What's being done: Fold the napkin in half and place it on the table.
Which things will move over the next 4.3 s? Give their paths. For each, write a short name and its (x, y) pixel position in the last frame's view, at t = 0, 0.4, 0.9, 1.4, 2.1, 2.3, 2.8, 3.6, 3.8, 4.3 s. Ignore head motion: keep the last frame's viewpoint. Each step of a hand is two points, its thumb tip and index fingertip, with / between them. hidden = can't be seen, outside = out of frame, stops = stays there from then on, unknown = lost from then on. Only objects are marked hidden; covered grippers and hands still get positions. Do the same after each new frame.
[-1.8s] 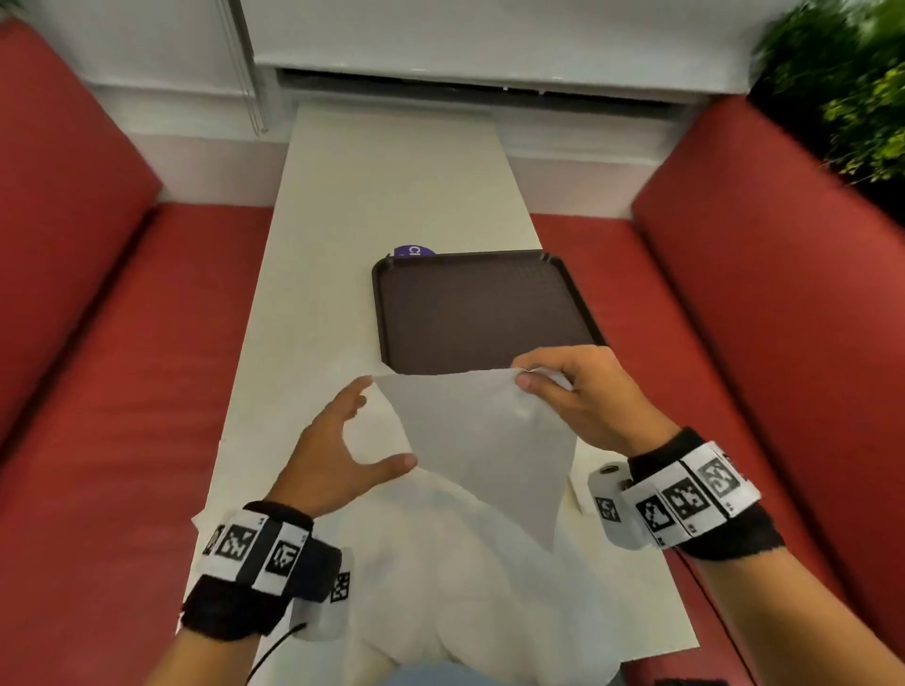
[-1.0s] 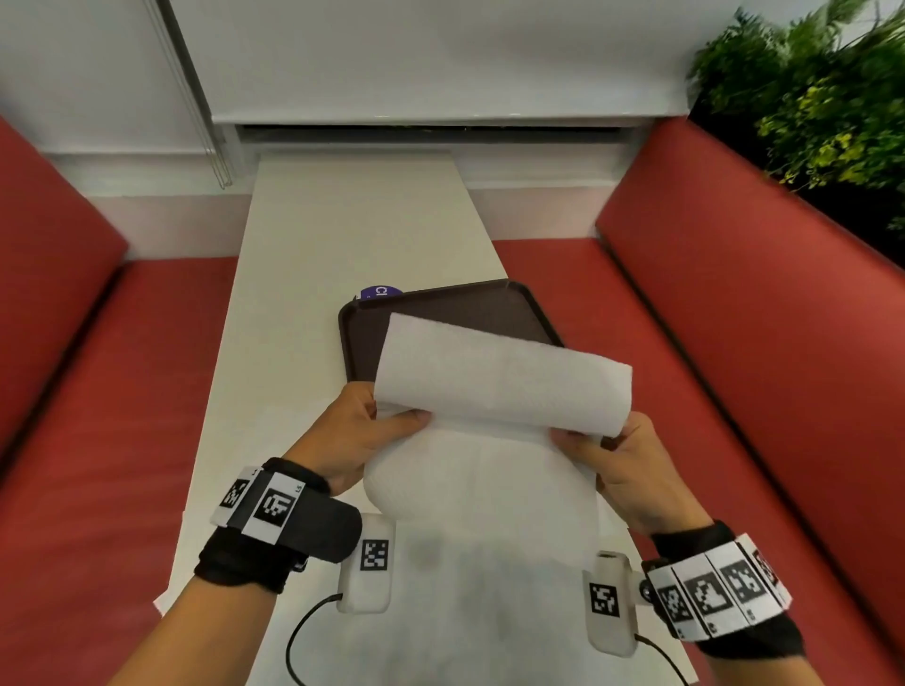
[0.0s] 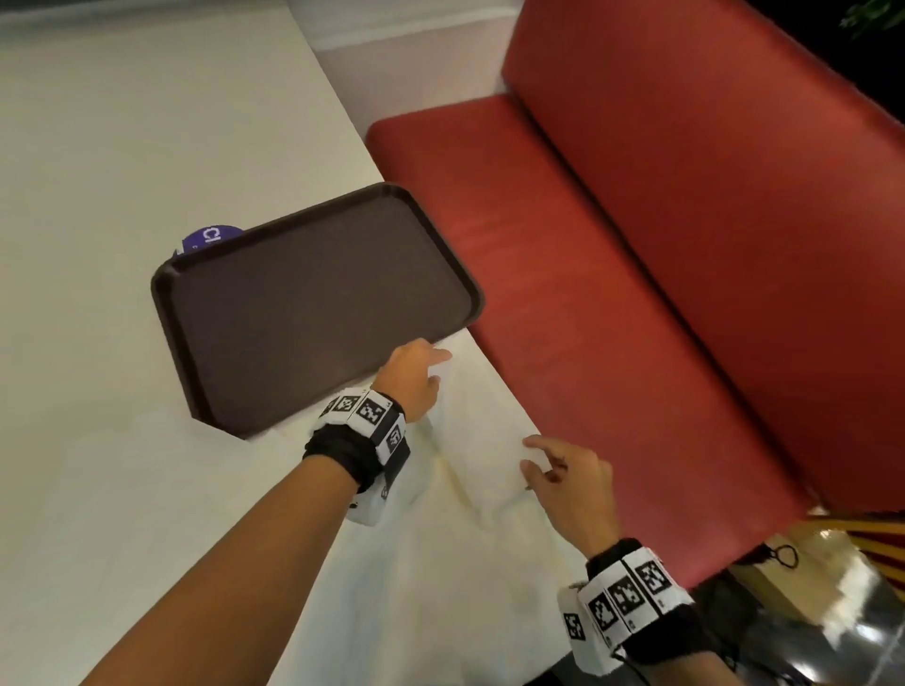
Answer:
white paper napkin: hidden hidden hidden (359, 574) (149, 600) (34, 561) (87, 482) (282, 513) (394, 477) (482, 424)
left hand: (434, 374)/(448, 350) (410, 408)/(424, 377) outside/(253, 677) outside (77, 581)/(111, 506) outside/(24, 454) outside/(15, 444) (171, 492)/(140, 492) (318, 439)/(315, 436) (433, 395)/(438, 364)
right hand: (524, 458)/(519, 440) (527, 471)/(527, 443) (427, 571)/(463, 513) (395, 514)/(404, 513) (93, 431)/(128, 356) (232, 448)/(320, 307) (252, 433)/(259, 383) (418, 441)/(419, 464) (483, 488)/(486, 480) (525, 457)/(518, 433)

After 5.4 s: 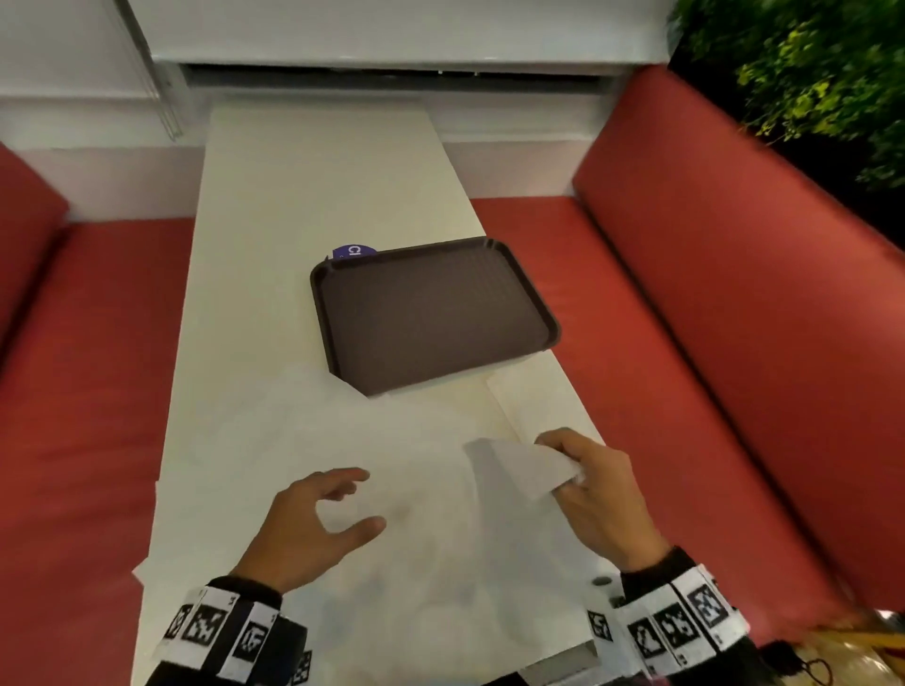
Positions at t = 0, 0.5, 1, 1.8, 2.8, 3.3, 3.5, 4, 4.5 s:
white paper napkin: (523, 488) (482, 438) (450, 401) (518, 443) (548, 406) stops
left hand: (387, 526)/(375, 477) (422, 442)/(443, 403) (374, 388)/(389, 365) (462, 422)/(466, 392) (506, 395)/(510, 378) (341, 651)/(356, 610) (292, 685)/(299, 658) (273, 652)/(273, 615) (318, 425)/(353, 417)
right hand: (540, 473)/(531, 466) (568, 359)/(537, 346) (519, 405)/(505, 384) (577, 456)/(571, 427) (574, 458)/(577, 440) (433, 474)/(464, 439) (418, 469)/(442, 449) (397, 428)/(404, 433) (438, 366)/(418, 360)

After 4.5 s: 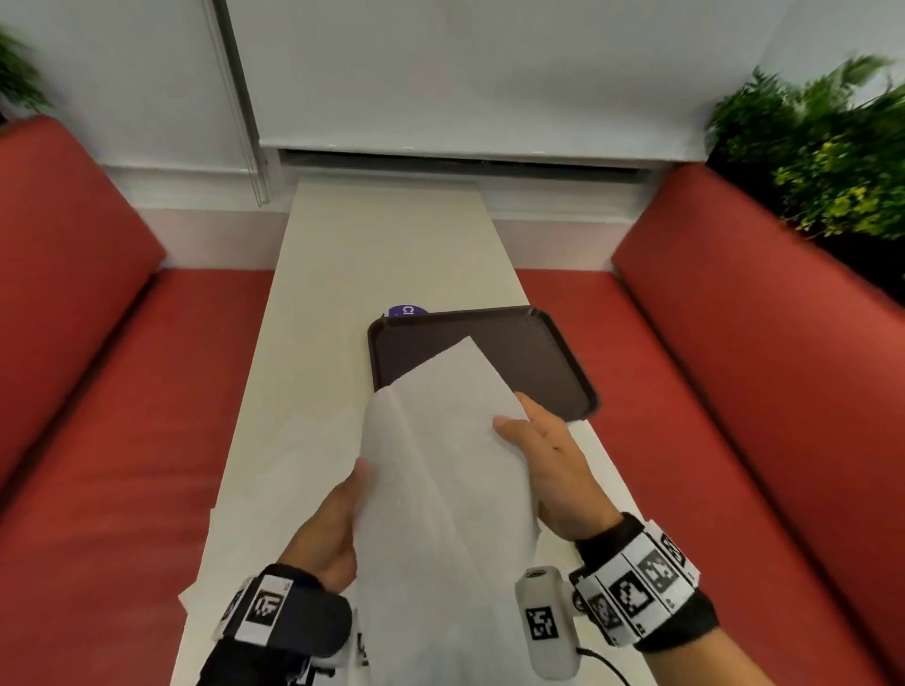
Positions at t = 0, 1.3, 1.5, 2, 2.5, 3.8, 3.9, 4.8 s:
white paper napkin: (445, 495) (486, 480) (493, 490) (586, 519) (598, 513) stops
left hand: (388, 467)/(409, 465) (387, 421)/(399, 431) (432, 489)/(427, 472) (536, 461)/(547, 450) (557, 451)/(543, 412) outside/(270, 679) outside (403, 542)/(407, 545)
right hand: (497, 424)/(479, 417) (594, 449)/(574, 457) (562, 477)/(563, 484) (639, 553)/(641, 540) (633, 509)/(640, 494) (504, 572)/(517, 530) (438, 588)/(468, 535) (524, 396)/(515, 411)

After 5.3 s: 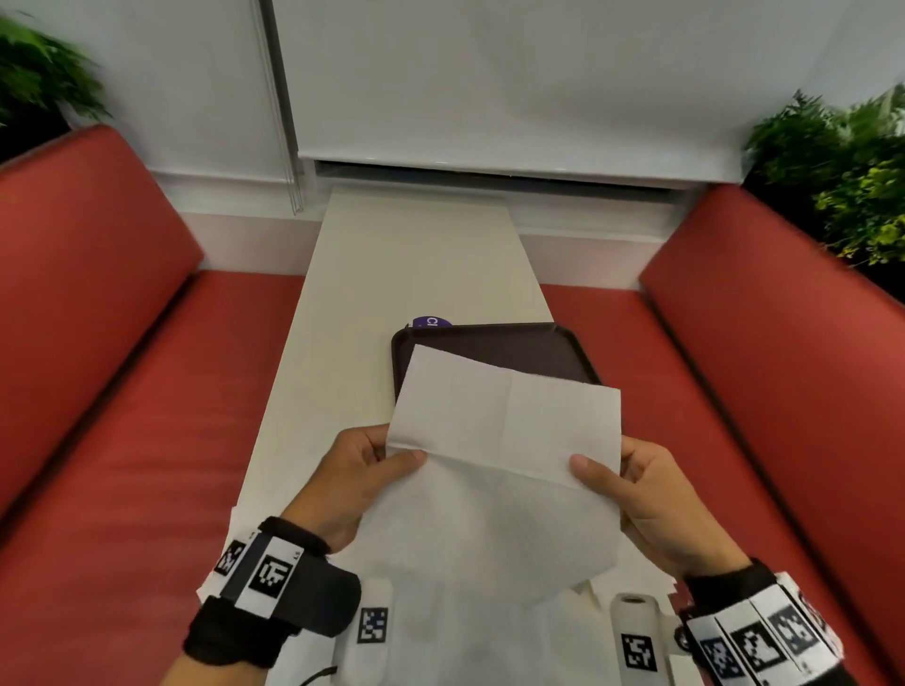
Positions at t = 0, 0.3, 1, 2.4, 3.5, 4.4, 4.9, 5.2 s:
white paper napkin: (502, 470) (496, 456) (529, 504) (602, 519) stops
left hand: (420, 454)/(432, 439) (415, 445)/(429, 428) (448, 458)/(442, 452) (586, 489)/(560, 441) unknown
right hand: (579, 457)/(557, 437) (575, 469)/(552, 451) (626, 487)/(605, 487) (624, 565)/(627, 543) unknown

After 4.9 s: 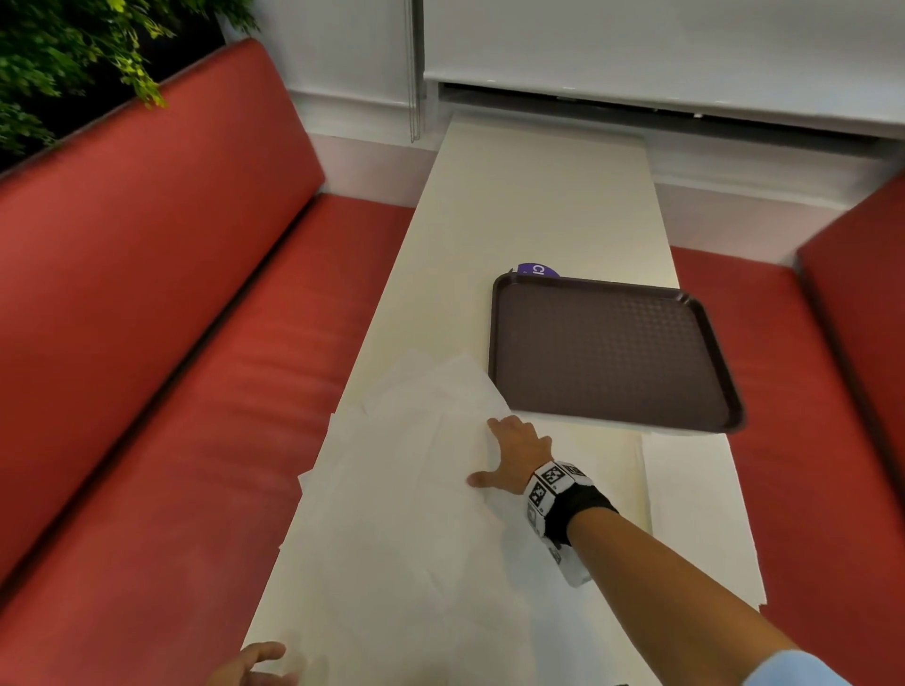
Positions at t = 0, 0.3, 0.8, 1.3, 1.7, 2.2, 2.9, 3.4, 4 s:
white paper napkin: hidden hidden (472, 359) (547, 427) (532, 408) (549, 438) (674, 536) (706, 523) (697, 535)

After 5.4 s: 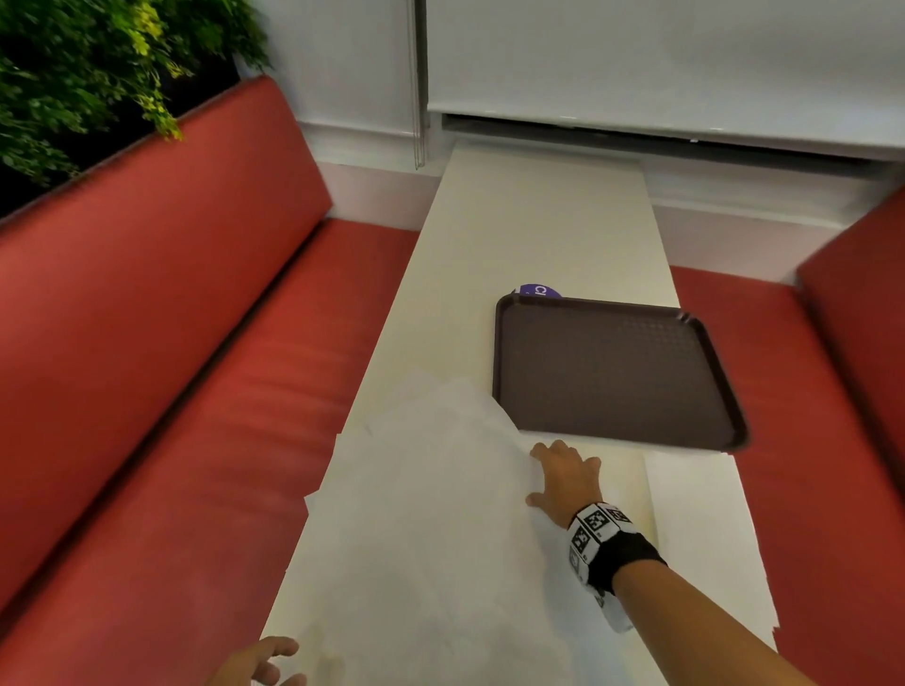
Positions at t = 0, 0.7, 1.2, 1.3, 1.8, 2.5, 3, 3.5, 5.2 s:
white paper napkin: hidden (571, 456) (584, 414) (596, 418) (603, 446) (668, 518) (717, 545) (710, 536) (710, 536)
left hand: (296, 661)/(272, 657) (375, 611)/(380, 590) (541, 441)/(530, 413) (545, 425)/(536, 404) (528, 405)/(533, 391) (600, 448)/(609, 445) (690, 477)/(703, 460) (696, 479)/(698, 449) unknown
right hand: (525, 484)/(533, 454) (588, 402)/(595, 421) (687, 388)/(657, 375) (674, 426)/(649, 405) (702, 437)/(691, 432) (733, 569)/(742, 561) (761, 598)/(760, 575) (730, 565)/(748, 525) unknown

